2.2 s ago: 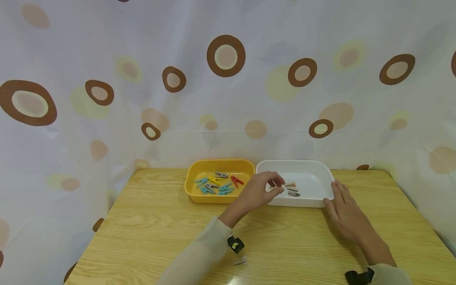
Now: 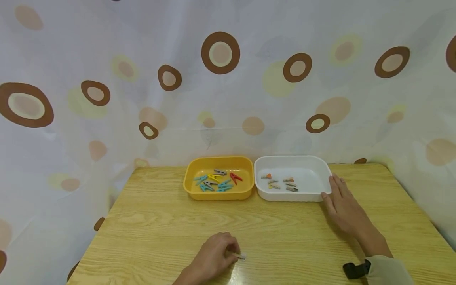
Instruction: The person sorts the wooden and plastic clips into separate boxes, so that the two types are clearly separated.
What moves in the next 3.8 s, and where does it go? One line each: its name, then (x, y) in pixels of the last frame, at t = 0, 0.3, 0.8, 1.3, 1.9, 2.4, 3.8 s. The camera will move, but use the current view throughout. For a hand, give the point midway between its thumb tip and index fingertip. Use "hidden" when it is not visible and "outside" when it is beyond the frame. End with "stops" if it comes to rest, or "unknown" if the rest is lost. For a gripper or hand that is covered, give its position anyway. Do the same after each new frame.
wooden clip with white decoration: (240, 256) (241, 256) (247, 246) (258, 212) (274, 189) (281, 177) hidden
left hand: (244, 252) (244, 252) (249, 241) (259, 210) (272, 187) (282, 176) unknown

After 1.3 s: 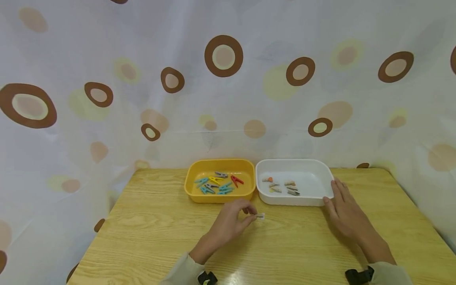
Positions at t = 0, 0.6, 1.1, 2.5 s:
wooden clip with white decoration: (259, 215) (276, 192) (283, 180) hidden
left hand: (261, 213) (274, 191) (283, 179) unknown

